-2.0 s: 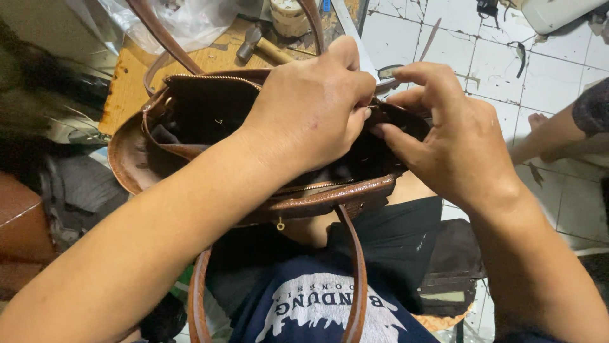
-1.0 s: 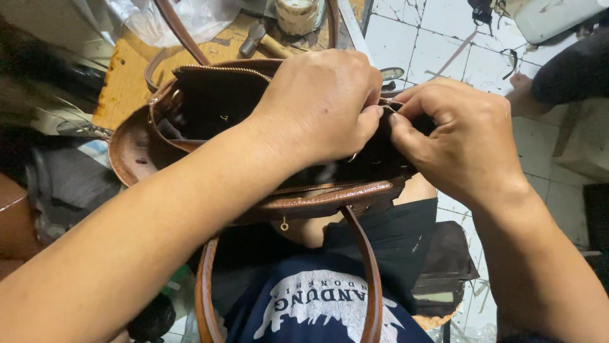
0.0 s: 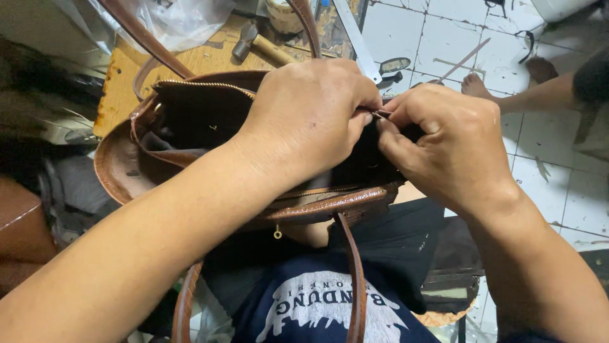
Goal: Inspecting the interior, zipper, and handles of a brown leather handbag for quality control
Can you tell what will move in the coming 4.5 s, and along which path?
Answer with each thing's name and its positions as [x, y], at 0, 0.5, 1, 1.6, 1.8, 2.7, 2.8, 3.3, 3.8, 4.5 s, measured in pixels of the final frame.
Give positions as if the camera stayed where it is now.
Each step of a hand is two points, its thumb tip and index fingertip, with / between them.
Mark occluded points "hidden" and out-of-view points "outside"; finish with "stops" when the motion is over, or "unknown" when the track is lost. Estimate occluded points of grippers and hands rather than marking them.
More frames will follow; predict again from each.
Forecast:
brown leather handbag: [265, 151] [267, 151] [270, 150] [276, 151] [274, 151] [279, 160] [273, 161] stops
left hand: [360, 111]/[363, 110] [364, 108]/[357, 108] [367, 107]/[356, 105] [358, 134]/[369, 75] [326, 127]/[337, 79] [195, 140]/[179, 97] [173, 150]/[147, 91] [170, 159]/[185, 140] [159, 167]/[176, 138] [163, 164]/[179, 143]
right hand: [390, 123]/[394, 125] [393, 123]/[399, 125] [394, 123]/[398, 123] [395, 126]/[403, 121] [391, 119]/[403, 115] [397, 120]/[407, 118] [399, 123]/[408, 118] [406, 130]/[415, 124] [398, 118]/[408, 114] [397, 121]/[406, 70]

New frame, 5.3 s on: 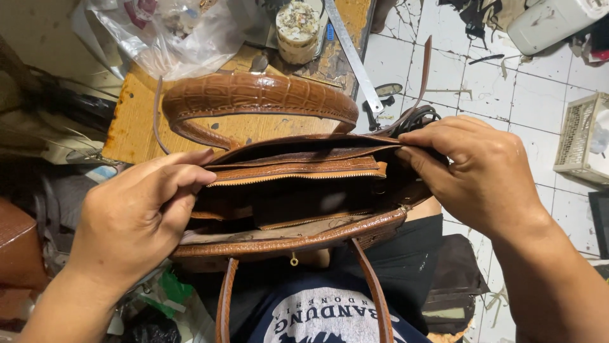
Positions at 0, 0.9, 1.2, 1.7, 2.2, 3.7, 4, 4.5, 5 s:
brown leather handbag: [297, 198] [294, 197] [304, 197] [305, 197] [310, 201] [301, 191] [300, 193] stops
left hand: [185, 197]/[201, 175] [187, 201]/[175, 150] [181, 203]/[173, 173] [168, 197]/[167, 186] [175, 197]/[174, 187] [226, 197]/[238, 160] [227, 201]/[245, 181] [225, 192]/[241, 171] [227, 190]/[239, 170]
right hand: [409, 153]/[404, 140] [412, 162]/[410, 149] [424, 162]/[423, 149] [432, 161]/[428, 148] [429, 165]/[424, 152] [401, 163]/[394, 138] [400, 160]/[393, 136] [395, 156]/[388, 137] [395, 154]/[391, 142]

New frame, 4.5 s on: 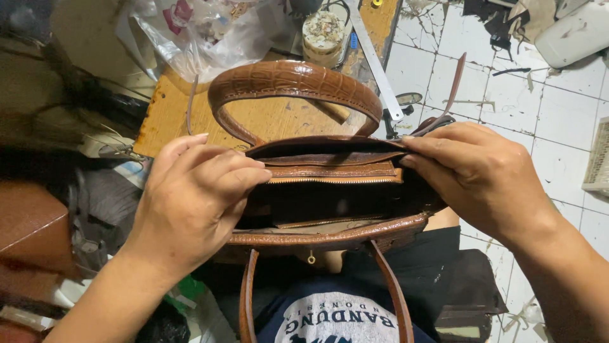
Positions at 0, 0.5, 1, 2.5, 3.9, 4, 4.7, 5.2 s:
left hand: [245, 189]/[261, 170] [247, 187]/[260, 168] [247, 188]/[262, 168] [246, 189]/[261, 169] [238, 169]/[241, 159] [237, 170]/[245, 157] [245, 170]/[245, 157] [241, 165]/[238, 158]
right hand: [415, 161]/[409, 141] [415, 159]/[412, 146] [415, 159]/[412, 147] [395, 171]/[389, 148] [417, 161]/[408, 135] [412, 160]/[403, 135] [406, 146]/[402, 134] [405, 149]/[401, 138]

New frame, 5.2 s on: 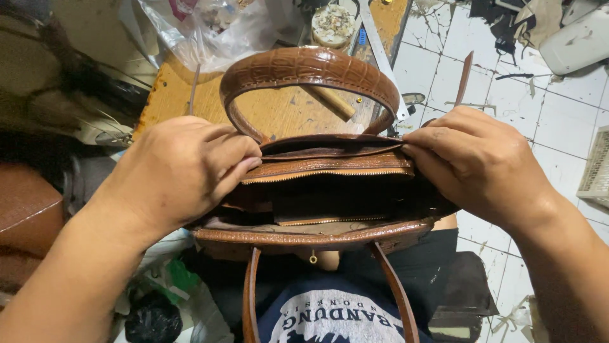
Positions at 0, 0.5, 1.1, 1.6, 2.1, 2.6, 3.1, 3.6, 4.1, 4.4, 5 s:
left hand: [249, 159]/[246, 152] [247, 160]/[245, 153] [246, 159]/[245, 152] [245, 157]/[242, 151] [243, 159]/[242, 153] [310, 178]/[315, 159] [356, 148]/[365, 138] [358, 138]/[360, 133] [371, 145]/[370, 134] [377, 141]/[361, 144] [318, 145]/[306, 146]
right hand: [414, 148]/[410, 138] [413, 152]/[408, 143] [402, 149]/[399, 134] [401, 143]/[400, 137] [397, 146]/[395, 138] [409, 145]/[394, 130] [395, 153]/[409, 155] [406, 151]/[407, 141] [408, 145]/[404, 140] [404, 142]/[401, 137] [416, 150]/[404, 128]

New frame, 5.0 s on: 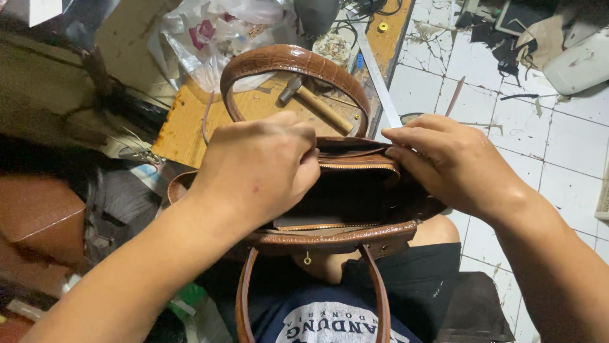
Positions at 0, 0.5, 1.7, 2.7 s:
brown leather handbag: [309, 196] [310, 199] [314, 194] [245, 156]
left hand: [306, 148]/[296, 150] [239, 159]/[231, 159] [239, 169]/[240, 159] [173, 121]/[188, 104]
right hand: [399, 154]/[387, 135] [400, 164]/[388, 144] [444, 91]/[449, 88] [448, 278]/[448, 269]

